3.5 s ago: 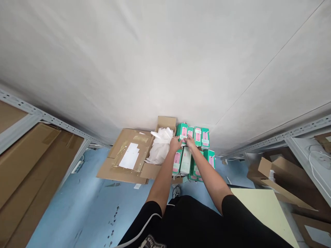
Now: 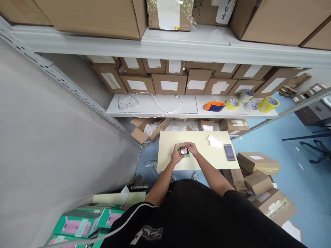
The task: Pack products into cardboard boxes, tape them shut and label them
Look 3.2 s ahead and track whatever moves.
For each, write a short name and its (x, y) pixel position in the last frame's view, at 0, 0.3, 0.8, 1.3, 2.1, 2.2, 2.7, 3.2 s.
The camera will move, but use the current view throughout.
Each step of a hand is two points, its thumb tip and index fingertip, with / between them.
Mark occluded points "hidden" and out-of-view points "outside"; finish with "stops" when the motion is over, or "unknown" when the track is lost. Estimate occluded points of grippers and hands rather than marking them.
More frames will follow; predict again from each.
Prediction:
green product box: (184, 151) (187, 151) (188, 150) (188, 151) (189, 151) (188, 152) (189, 158) (189, 158)
pink bottle: (183, 150) (186, 151) (189, 149) (188, 150) (199, 141) (200, 143) (193, 143) (196, 139)
left hand: (185, 156)/(178, 144) (186, 157)/(186, 145) (189, 155)/(189, 145) (188, 155)/(188, 146) (189, 159)/(186, 142) (189, 157)/(185, 141) (201, 140)/(196, 125) (201, 135)/(192, 114)
right hand: (185, 144)/(184, 145) (189, 145)/(189, 145) (188, 153)/(190, 147) (187, 154)/(188, 148) (204, 134)/(210, 133) (204, 135)/(211, 135) (200, 139)/(202, 133) (192, 149)/(203, 130)

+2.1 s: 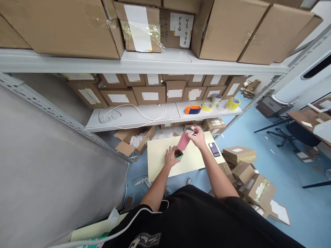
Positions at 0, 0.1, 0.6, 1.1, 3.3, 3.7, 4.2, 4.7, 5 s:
green product box: (178, 154) (178, 154) (178, 157) (178, 157) (179, 156) (178, 156) (169, 151) (161, 148) (155, 146)
pink bottle: (184, 140) (185, 141) (179, 142) (181, 139) (178, 150) (178, 154) hidden hidden hidden
left hand: (180, 162)/(175, 147) (179, 159)/(174, 145) (185, 139)/(179, 126) (184, 133)/(174, 117) (180, 154)/(180, 146) (176, 149)/(175, 148) (168, 150)/(166, 148) unknown
right hand: (187, 133)/(192, 132) (187, 134)/(193, 133) (184, 137)/(185, 132) (179, 148)/(186, 130) (180, 151)/(180, 153) (183, 152)/(183, 154) (172, 149)/(170, 150) (164, 145)/(164, 145) (184, 132)/(183, 130)

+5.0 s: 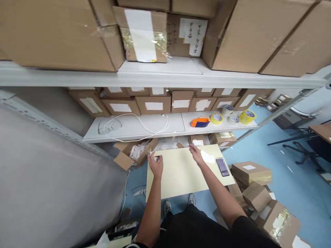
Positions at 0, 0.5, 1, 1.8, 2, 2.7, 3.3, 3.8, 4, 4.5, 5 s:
orange and blue tape dispenser: (200, 123) (198, 122) (195, 132) (210, 172) (210, 171) (213, 174) stops
left hand: (160, 156)/(155, 151) (178, 150)/(175, 143) (177, 150)/(173, 147) (184, 163)/(181, 160) (184, 167)/(181, 164) (150, 231)/(144, 217) outside unknown
right hand: (189, 148)/(188, 145) (204, 125)/(201, 122) (200, 138)/(197, 135) (212, 174)/(213, 174) (209, 173)/(209, 168) (174, 197)/(169, 183) outside unknown

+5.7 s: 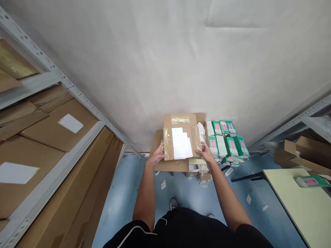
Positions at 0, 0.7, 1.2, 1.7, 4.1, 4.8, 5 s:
brown cardboard box with white label: (181, 137) (300, 165) outside (323, 194) outside outside outside
left hand: (167, 155)/(166, 142) (277, 172)/(272, 151) outside/(329, 177) unknown
right hand: (196, 151)/(198, 142) outside outside (310, 206)/(324, 209) outside outside outside

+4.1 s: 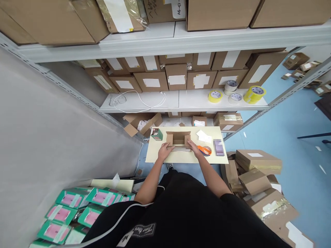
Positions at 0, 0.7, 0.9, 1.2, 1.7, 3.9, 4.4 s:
orange and blue tape dispenser: (204, 150) (204, 150) (204, 150) (204, 150) (204, 150) (184, 146) (184, 146)
brown cardboard box with white label: (178, 141) (180, 141) (179, 142) (180, 145) stops
left hand: (174, 147)/(170, 143) (174, 144)/(171, 143) (172, 148)/(166, 141) (174, 146)/(170, 135) (174, 151)/(174, 145) (179, 137)/(181, 141) (178, 136)/(177, 136)
right hand: (189, 141)/(188, 138) (188, 148)/(191, 143) (187, 150)/(191, 145) (188, 151)/(190, 145) (189, 151)/(190, 146) (183, 149)/(184, 146) (183, 150)/(184, 146)

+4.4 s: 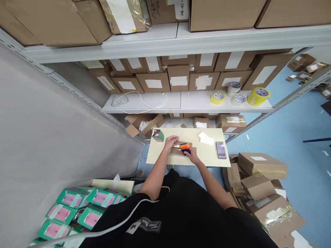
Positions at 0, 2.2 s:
orange and blue tape dispenser: (185, 148) (178, 148)
left hand: (179, 138)/(178, 138) (172, 149)/(168, 144)
right hand: (185, 152)/(185, 147) (178, 147)/(181, 148)

